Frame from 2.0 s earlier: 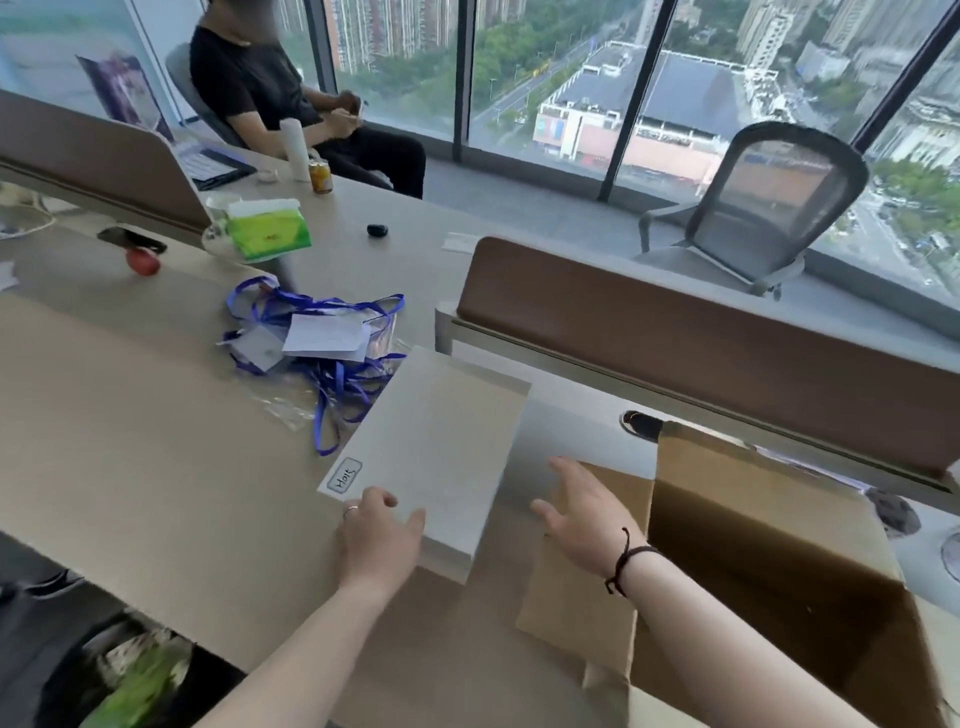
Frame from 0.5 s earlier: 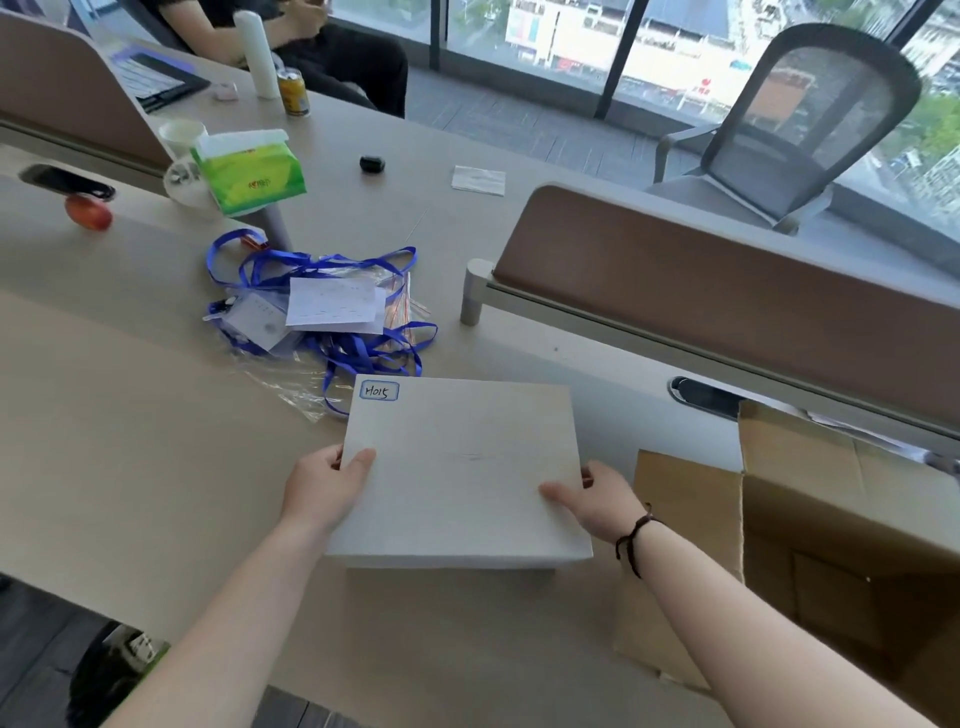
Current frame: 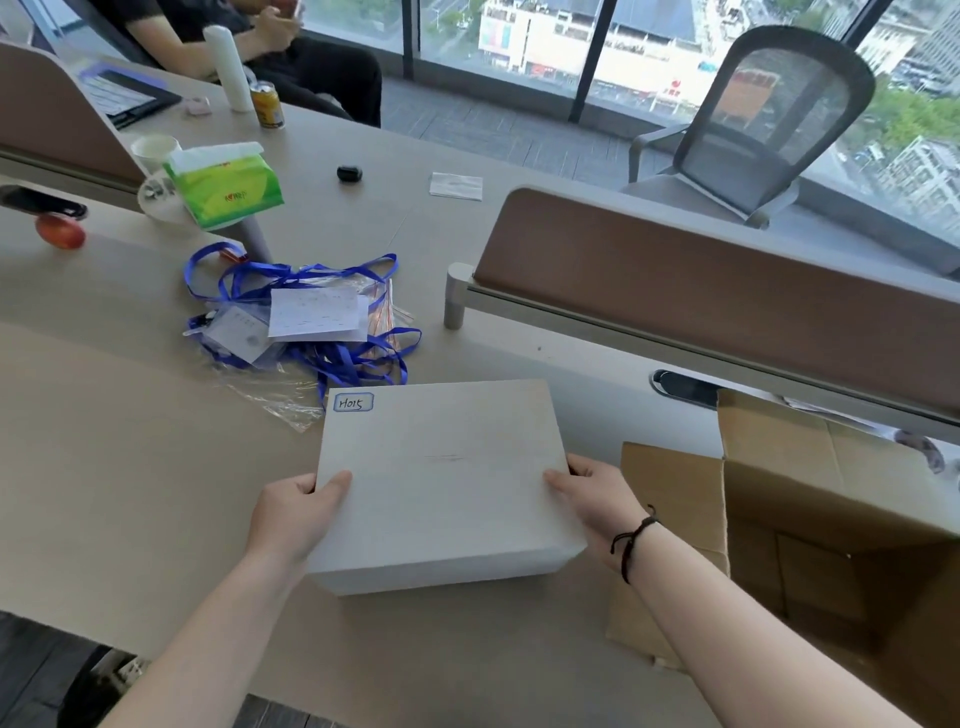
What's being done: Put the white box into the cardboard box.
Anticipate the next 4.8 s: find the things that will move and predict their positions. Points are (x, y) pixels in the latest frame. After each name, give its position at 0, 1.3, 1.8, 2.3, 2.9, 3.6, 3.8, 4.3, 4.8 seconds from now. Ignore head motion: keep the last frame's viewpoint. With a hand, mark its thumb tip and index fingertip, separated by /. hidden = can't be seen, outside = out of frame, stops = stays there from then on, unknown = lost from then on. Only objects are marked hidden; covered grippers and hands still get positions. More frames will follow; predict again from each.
white box: (446, 480) (879, 529) outside (927, 625) (855, 611) (837, 606) stops
brown cardboard box: (810, 563) (810, 563) (810, 563) (810, 563) (810, 563) (773, 652) (773, 656) (833, 662) (768, 633)
left hand: (346, 475)/(343, 503) (821, 464)/(762, 501) (952, 595)/(871, 619) (874, 596)/(799, 612) (782, 615)/(794, 629) (867, 629)/(842, 577) (870, 629)/(844, 577) (877, 638)/(854, 580) (798, 619)/(782, 561)
right hand: (546, 480)/(530, 470) outside outside outside outside outside outside outside (931, 658)/(915, 606)

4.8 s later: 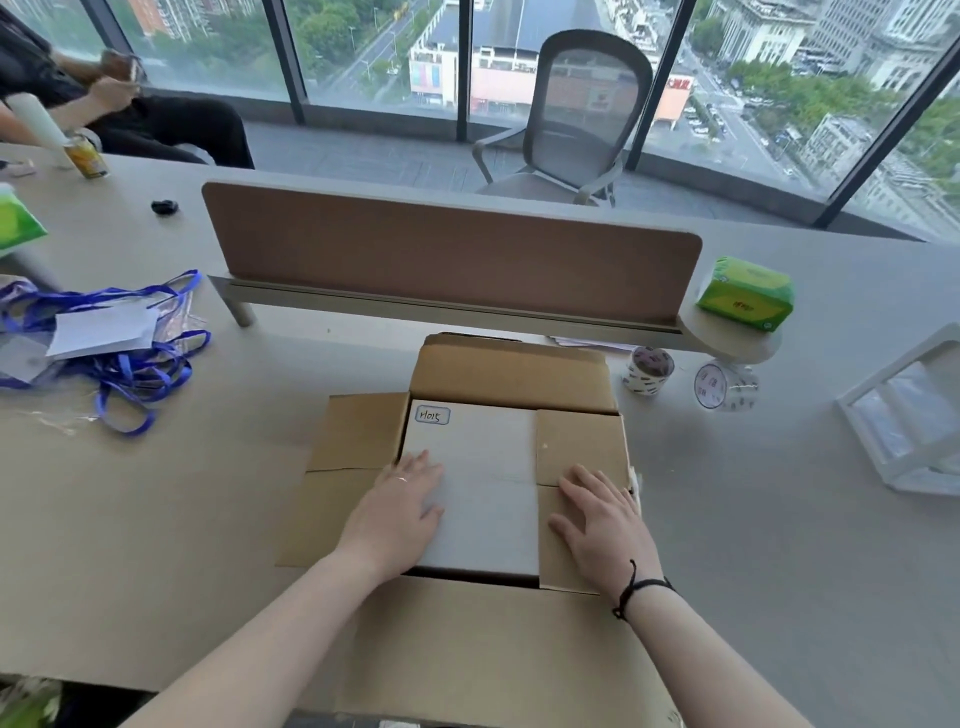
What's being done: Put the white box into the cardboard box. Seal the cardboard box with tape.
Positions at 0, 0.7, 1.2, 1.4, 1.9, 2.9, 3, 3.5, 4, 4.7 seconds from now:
brown cardboard box: (487, 533) (486, 529) (515, 518) (515, 522) (517, 526) (516, 493) (513, 490) (511, 488) (512, 480) (520, 478)
left hand: (437, 497)/(442, 456) (308, 436)/(331, 426) (424, 500)/(439, 458) (427, 500)/(438, 458) (394, 517)/(414, 472) (374, 562)/(387, 550) (373, 544)/(377, 532) (385, 537)/(379, 537) (387, 497)/(390, 480) (399, 356)/(423, 371)
right hand: (554, 510)/(560, 474) (548, 509)/(554, 503) (550, 510)/(556, 481) (550, 512)/(557, 483) (577, 528)/(567, 492) (646, 585)/(646, 579) (641, 565)/(647, 551) (627, 561)/(639, 561) (637, 506)/(643, 495) (632, 392)/(608, 411)

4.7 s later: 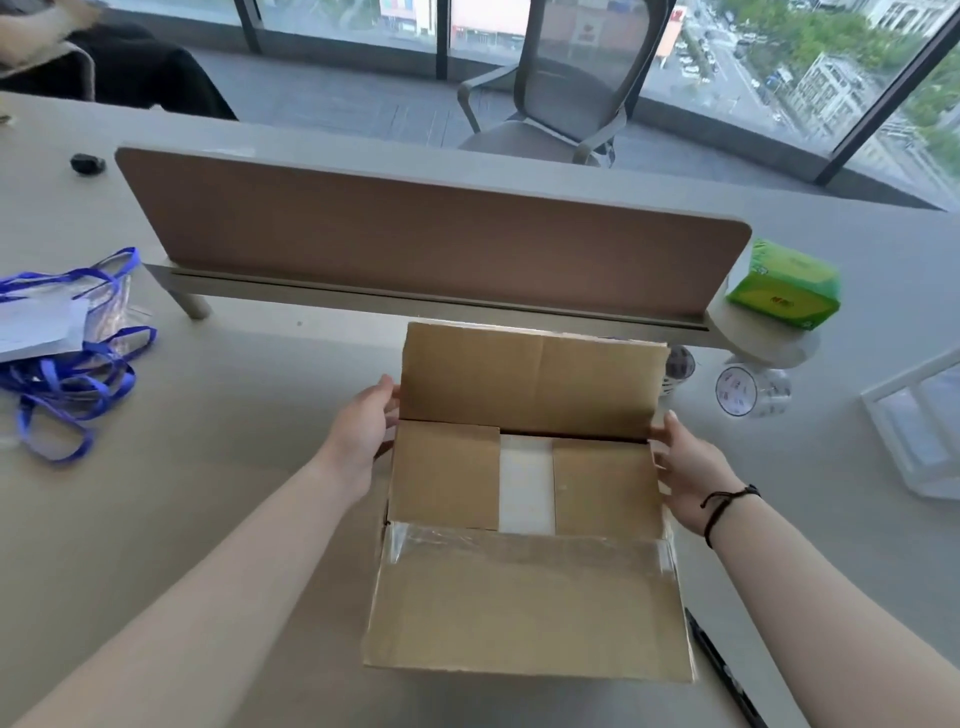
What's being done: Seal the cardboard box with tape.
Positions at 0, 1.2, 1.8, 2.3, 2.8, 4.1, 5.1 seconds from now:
brown cardboard box: (530, 507) (530, 544) (521, 542) stops
roll of clear packing tape: (753, 390) (753, 390) (753, 390) (752, 392) (768, 424) (754, 444) (490, 523)
left hand: (386, 378)/(416, 394) (493, 488)/(483, 441) (707, 463)/(701, 428) (767, 390)/(739, 375) (784, 388)/(768, 379) (736, 353)/(720, 339) (396, 489)/(375, 472)
right hand: (663, 415)/(633, 434) (632, 514)/(640, 469) (737, 467)/(735, 453) (791, 382)/(794, 384) (782, 386)/(778, 383) (758, 393)/(754, 390) (434, 506)/(440, 464)

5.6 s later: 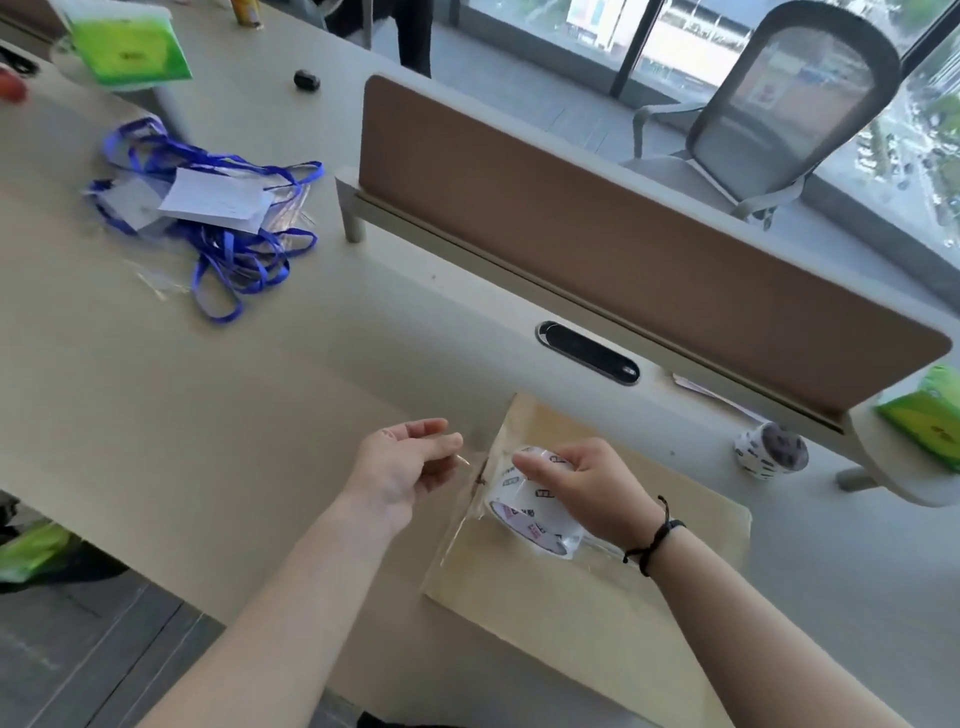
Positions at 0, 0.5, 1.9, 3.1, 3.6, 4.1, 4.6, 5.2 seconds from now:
roll of clear packing tape: (537, 507) (542, 512) (531, 497) (522, 495) (527, 493) (507, 476) (550, 504) (570, 506)
left hand: (463, 445)/(448, 428) (450, 464)/(443, 455) (472, 478)/(452, 426) (492, 525)/(515, 469) (482, 518)/(517, 473) (484, 514)/(520, 450) (478, 519)/(510, 461) (480, 519)/(510, 461)
right hand: (511, 460)/(558, 502) (506, 479)/(555, 503) (501, 473)/(547, 500) (485, 464)/(529, 493) (488, 460)/(538, 486) (480, 452)/(527, 470) (513, 479)/(557, 508) (526, 479)/(588, 481)

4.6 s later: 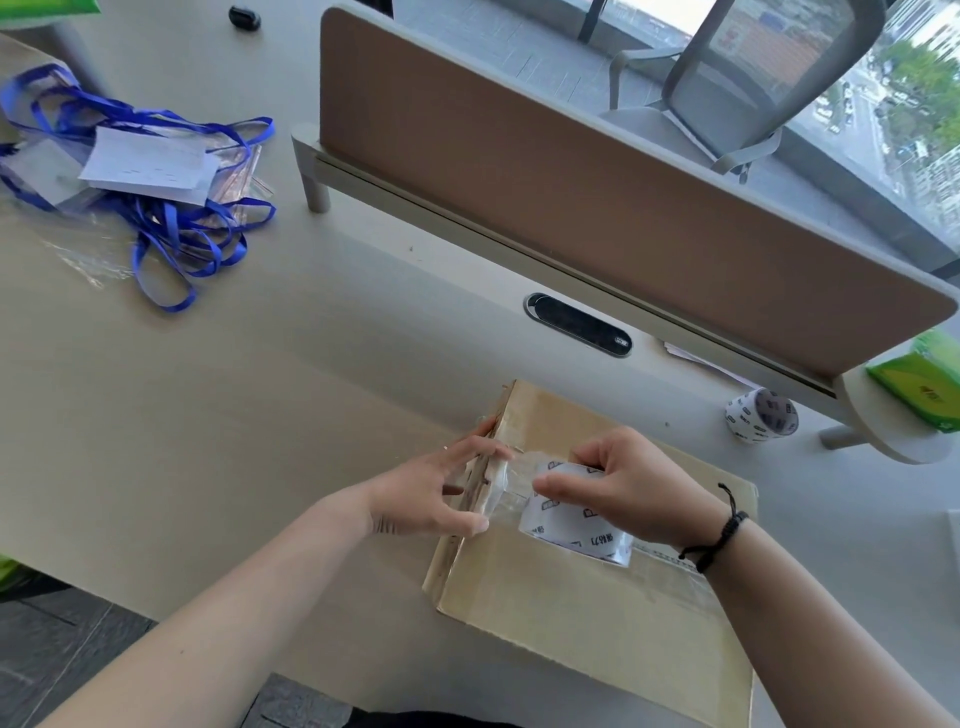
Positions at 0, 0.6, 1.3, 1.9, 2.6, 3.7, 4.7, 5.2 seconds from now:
roll of clear packing tape: (578, 516) (591, 514) (584, 516) (582, 519) (594, 518) (670, 545) (669, 547) (728, 566)
left hand: (486, 520)/(516, 455) (488, 518)/(516, 454) (518, 460)/(512, 455) (519, 466)/(512, 458) (518, 471)/(511, 462) (608, 597)/(560, 458) (653, 618)/(633, 480) (649, 609)/(614, 470)
right hand: (527, 482)/(575, 508) (538, 477)/(607, 478) (527, 471)/(577, 473) (511, 470)/(568, 469) (571, 485)/(619, 514) (627, 496)/(682, 531) (627, 484)/(690, 523) (692, 526)/(749, 560)

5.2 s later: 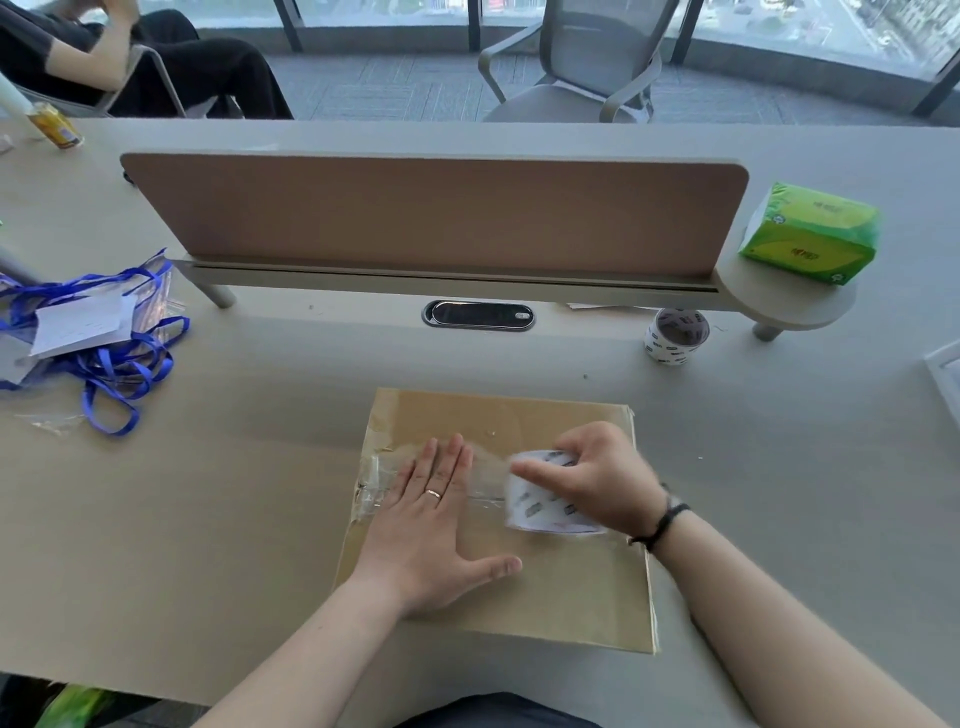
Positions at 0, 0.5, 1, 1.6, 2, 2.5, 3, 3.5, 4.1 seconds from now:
roll of clear packing tape: (554, 494) (586, 498) (614, 502) (608, 500) (644, 506) (654, 506) (718, 513) (719, 518) (712, 524)
left hand: (518, 557)/(465, 441) (527, 558)/(467, 439) (526, 559)/(469, 441) (605, 584)/(542, 455) (602, 577)/(549, 456) (601, 572)/(552, 459) (596, 534)/(579, 460) (608, 515)/(618, 465) (624, 527)/(635, 471)
right hand: (508, 468)/(577, 482) (570, 479)/(595, 502) (561, 474)/(636, 483) (578, 474)/(623, 500) (597, 473)/(660, 503) (610, 469)/(691, 490) (667, 476)/(756, 486) (674, 487)/(746, 493) (665, 489)/(739, 501)

